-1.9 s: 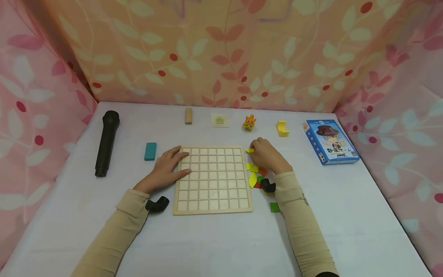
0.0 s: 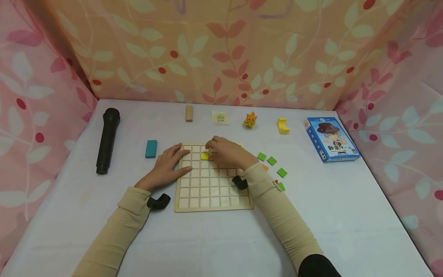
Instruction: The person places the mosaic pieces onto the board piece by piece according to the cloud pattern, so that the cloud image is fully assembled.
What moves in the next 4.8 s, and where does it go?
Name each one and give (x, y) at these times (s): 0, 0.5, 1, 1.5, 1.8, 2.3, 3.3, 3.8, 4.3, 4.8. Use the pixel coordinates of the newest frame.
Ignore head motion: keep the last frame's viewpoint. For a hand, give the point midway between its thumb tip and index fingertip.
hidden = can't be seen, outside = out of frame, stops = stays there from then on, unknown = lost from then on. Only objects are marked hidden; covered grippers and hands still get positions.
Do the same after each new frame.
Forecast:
orange square mosaic piece: (265, 168) (265, 168) (264, 167) (263, 167) (263, 166) (258, 161) (215, 156) stops
right hand: (207, 152) (258, 159) (264, 169) (264, 168) (263, 168) (258, 165) (215, 156) (213, 157) (247, 150) (257, 166)

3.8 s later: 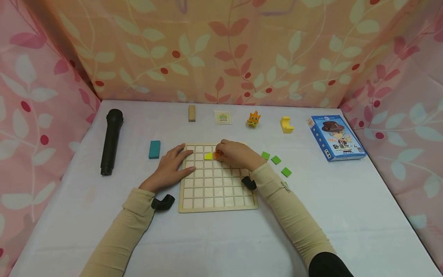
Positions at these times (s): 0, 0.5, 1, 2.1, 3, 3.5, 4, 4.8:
yellow quarter-circle mosaic piece: (260, 166) (260, 166) (260, 165) (232, 155) (224, 156) stops
right hand: (216, 158) (251, 150) (260, 166) (232, 155) (223, 157) (224, 158) (249, 155) (254, 166)

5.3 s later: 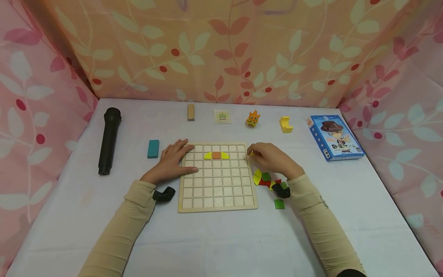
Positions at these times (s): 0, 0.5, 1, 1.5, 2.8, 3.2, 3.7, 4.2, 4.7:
yellow quarter-circle mosaic piece: (251, 153) (237, 160) (234, 162) stops
yellow quarter-circle mosaic piece: (258, 173) (258, 173) hidden hidden (259, 172) (261, 173) (257, 168) (236, 171) (236, 171)
right hand: (248, 157) (238, 158) (235, 162) (233, 165) (259, 175) (259, 175) (255, 169) (238, 169) (237, 171)

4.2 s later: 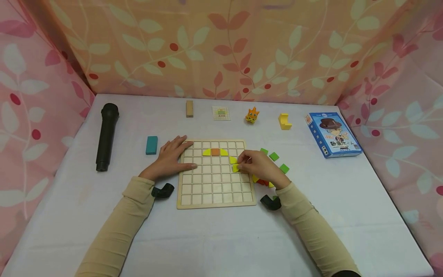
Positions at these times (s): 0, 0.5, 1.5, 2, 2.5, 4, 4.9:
yellow quarter-circle mosaic piece: (255, 178) (255, 178) (255, 178) (257, 177) (239, 158) (200, 161) (201, 159)
right hand: (237, 167) (236, 168) (254, 169) (256, 177) (240, 157) (198, 159) (249, 158)

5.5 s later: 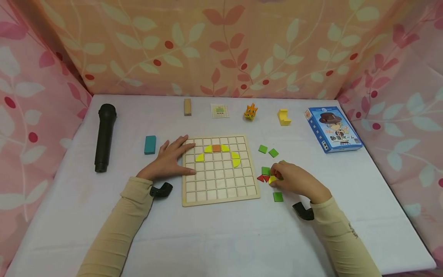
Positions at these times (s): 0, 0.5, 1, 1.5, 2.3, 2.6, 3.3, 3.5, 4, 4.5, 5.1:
yellow quarter-circle mosaic piece: (272, 179) (274, 182) (250, 165) (214, 161) (204, 166) stops
right hand: (271, 183) (271, 184) (249, 166) (214, 161) (204, 169) (202, 171) (201, 169) (200, 170) (196, 166) (198, 167) (244, 145)

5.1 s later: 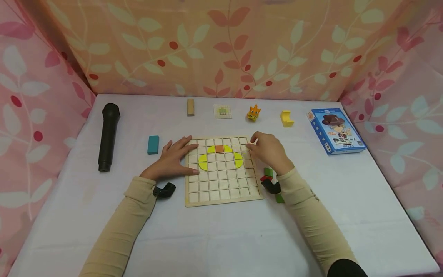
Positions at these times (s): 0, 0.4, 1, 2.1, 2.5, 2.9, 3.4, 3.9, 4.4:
green square mosaic piece: (266, 150) (266, 150) (266, 149) (216, 157) (212, 158) stops
right hand: (248, 146) (268, 145) (266, 151) (216, 158) (212, 159) (211, 159) (219, 155) (271, 150) (278, 156)

